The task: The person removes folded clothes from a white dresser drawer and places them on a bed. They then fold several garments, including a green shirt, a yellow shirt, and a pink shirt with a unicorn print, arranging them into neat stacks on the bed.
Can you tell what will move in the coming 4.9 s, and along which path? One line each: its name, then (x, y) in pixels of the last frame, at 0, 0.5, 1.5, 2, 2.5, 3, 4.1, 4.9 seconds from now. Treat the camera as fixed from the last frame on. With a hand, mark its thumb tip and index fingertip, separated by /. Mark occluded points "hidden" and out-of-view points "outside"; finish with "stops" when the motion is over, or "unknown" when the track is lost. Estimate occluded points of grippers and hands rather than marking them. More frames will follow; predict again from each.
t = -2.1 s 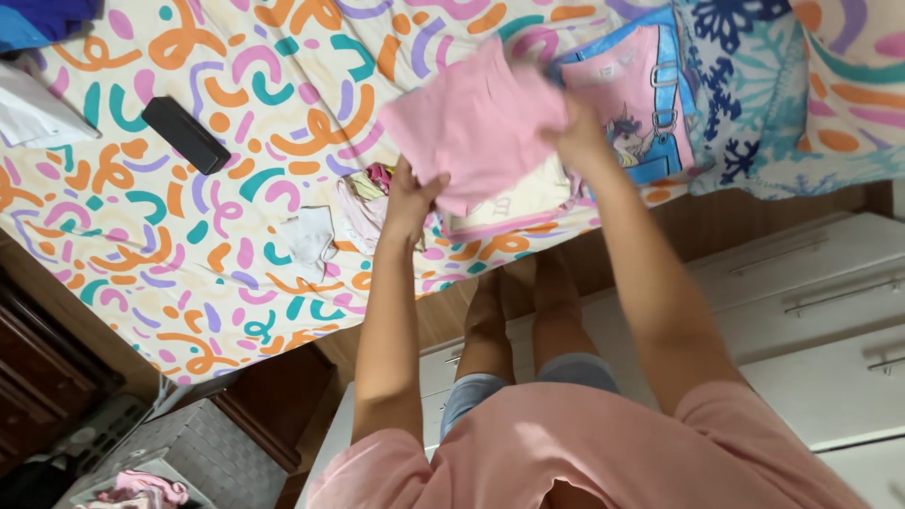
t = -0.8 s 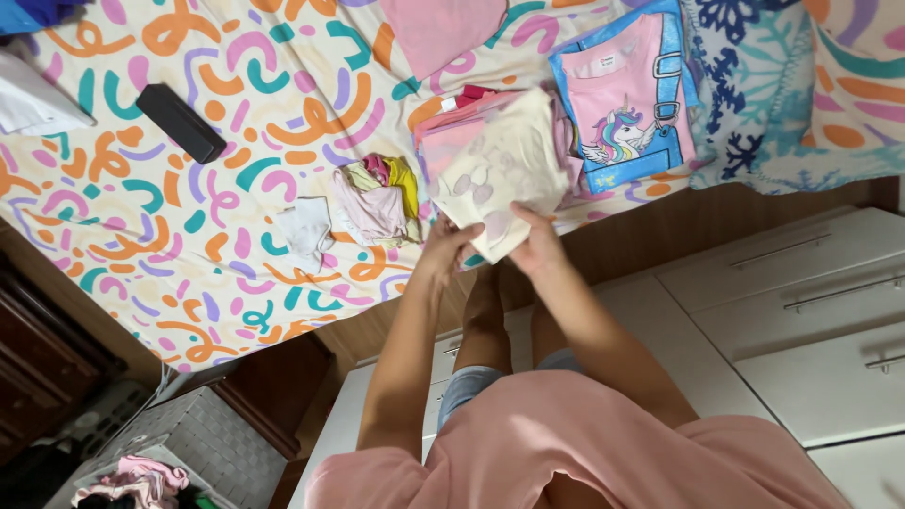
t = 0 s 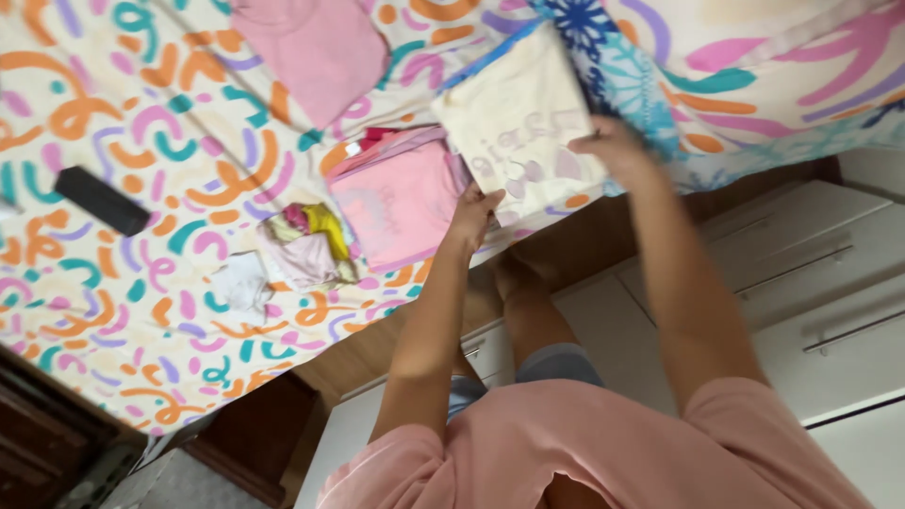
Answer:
pink shirt with cartoon print: (399, 202) (399, 202) (398, 209) (365, 232) (288, 49) (290, 49) (277, 60) (190, 105)
mauve pink shirt: hidden hidden hidden (202, 226) (202, 226) (202, 226) (202, 226) (333, 217)
left hand: (502, 196)/(501, 182) (502, 212)/(496, 192) (372, 253)/(374, 243) (329, 251)/(354, 231) (272, 96)/(267, 75) (313, 122)/(315, 119) (314, 116)/(315, 115) (377, 234)/(373, 229)
right hand: (572, 151)/(569, 135) (589, 167)/(592, 157) (420, 246)/(408, 245) (399, 240)/(390, 207) (335, 34)/outside (382, 49)/(378, 32) (376, 79)/(390, 80) (446, 209)/(454, 212)

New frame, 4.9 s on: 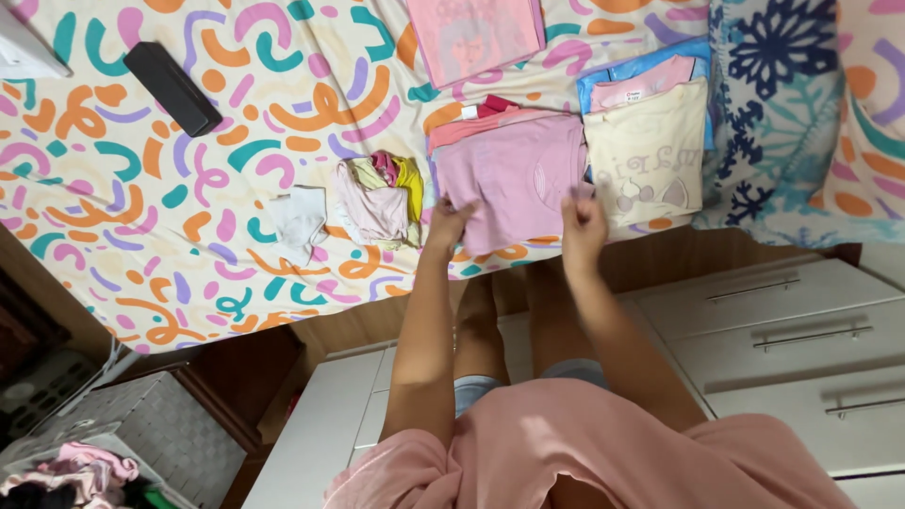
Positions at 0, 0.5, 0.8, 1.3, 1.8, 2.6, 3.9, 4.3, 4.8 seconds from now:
mauve pink shirt: (513, 181) (518, 223) (502, 179) outside (460, 0) (469, 38) stops
pale pink top: hidden hidden hidden (518, 174) (518, 174) (518, 174) (503, 198) (489, 197) (493, 198)
left hand: (475, 207)/(467, 201) (420, 228)/(465, 220) (448, 172)/(446, 146) (435, 53)/(428, 40) (431, 74)/(430, 70) (452, 115)/(450, 108) (487, 238)/(471, 207) (504, 201)/(512, 197) (490, 220)/(492, 206)
right hand: (564, 201)/(567, 207) (524, 239)/(518, 216) (542, 142)/(536, 114) (522, 8)/outside (530, 30)/(533, 11) (564, 54)/(567, 29) (550, 231)/(553, 224) (524, 237)/(522, 226) (539, 204)/(548, 182)

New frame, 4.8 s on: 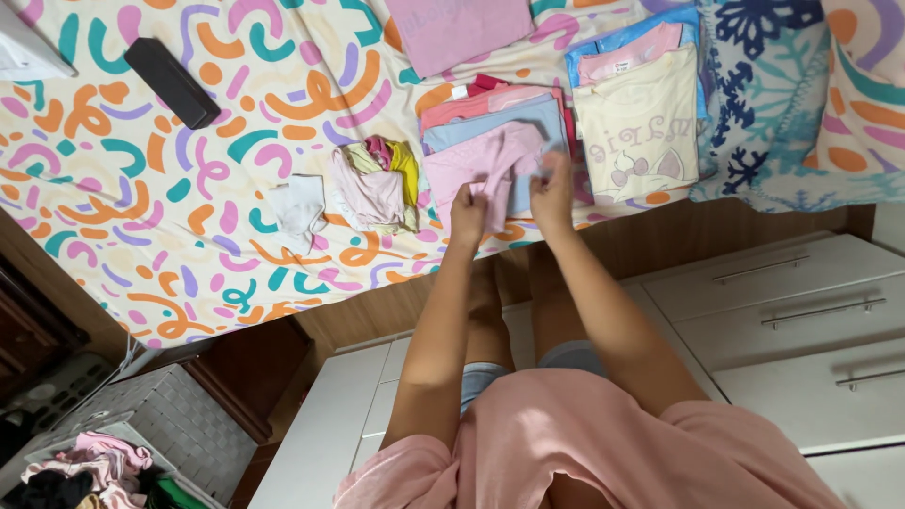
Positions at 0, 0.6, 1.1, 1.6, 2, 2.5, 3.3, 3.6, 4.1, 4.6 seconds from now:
pale pink top: (484, 173) (443, 186) (438, 253) (505, 354) (551, 217) (534, 246) (532, 233) (533, 241) (535, 261) (531, 230)
left hand: (482, 195)/(484, 181) (403, 225)/(404, 218) (300, 303)/(287, 278) (275, 328)/(285, 301) (356, 135)/(364, 124) (491, 351)/(488, 347) (505, 341)/(505, 325) (504, 348)/(533, 322) (509, 374)/(528, 352) (529, 337)/(550, 326)
right hand: (530, 176)/(537, 153) (478, 153)/(492, 160) (598, 178)/(574, 174) (887, 118)/(802, 117) (891, 1)/outside (600, 326)/(597, 326) (594, 306)/(595, 305) (603, 334)/(598, 322) (597, 364)/(579, 351) (573, 342)/(571, 333)

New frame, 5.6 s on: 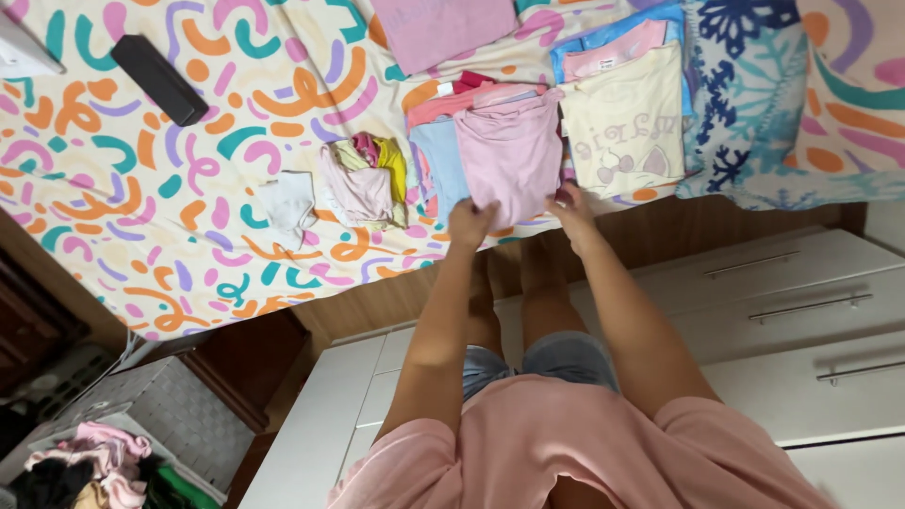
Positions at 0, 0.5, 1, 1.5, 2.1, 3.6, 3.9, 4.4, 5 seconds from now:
pale pink top: (511, 156) (508, 165) outside outside outside (455, 11) stops
light blue shirt: (441, 163) (441, 163) (441, 163) (441, 163) (441, 163) (599, 145) (703, 113) (711, 109) (797, 90)
lavender shirt: hidden hidden hidden hidden hidden (447, 157) (447, 157) (447, 157) (471, 154)
left hand: (496, 205)/(483, 206) (477, 194)/(470, 155) (401, 53)/(368, 19) outside outside (528, 140)/(539, 131) (600, 123)/(601, 110) (577, 157)/(573, 157) (522, 207)/(524, 183)
right hand: (547, 202)/(560, 186) (547, 157)/(534, 147) outside (492, 28)/(502, 12) (485, 2)/(504, 5) (612, 188)/(612, 170) (642, 201)/(645, 187) (633, 180)/(634, 183) (566, 181)/(572, 177)

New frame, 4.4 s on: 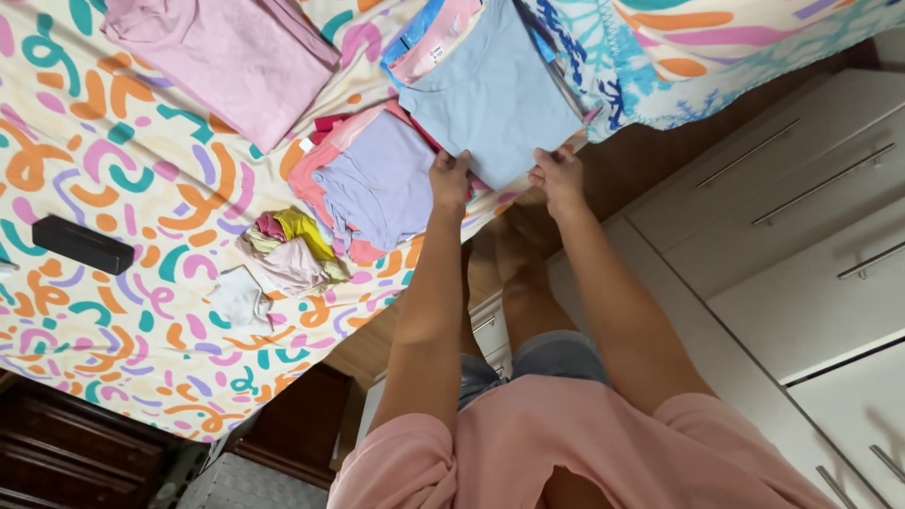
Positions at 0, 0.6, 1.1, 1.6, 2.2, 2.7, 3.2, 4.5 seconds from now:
light blue shirt: (492, 96) (430, 121) stops
lavender shirt: (379, 181) (393, 177) (414, 200) (482, 131) (485, 91) (499, 103) (498, 110) (507, 106)
left hand: (467, 153)/(466, 153) (429, 229)/(417, 206) (395, 234)/(408, 219) (451, 188)/(446, 174) (493, 167)/(473, 170) (500, 176)/(490, 171) (442, 131)/(439, 141) (424, 250)/(422, 245)
right hand: (537, 150)/(541, 151) (465, 183)/(471, 175) (428, 244)/(423, 228) (532, 142)/(548, 123) (560, 115)/(570, 113) (553, 110)/(569, 95) (532, 67)/(547, 69) (427, 172)/(439, 165)

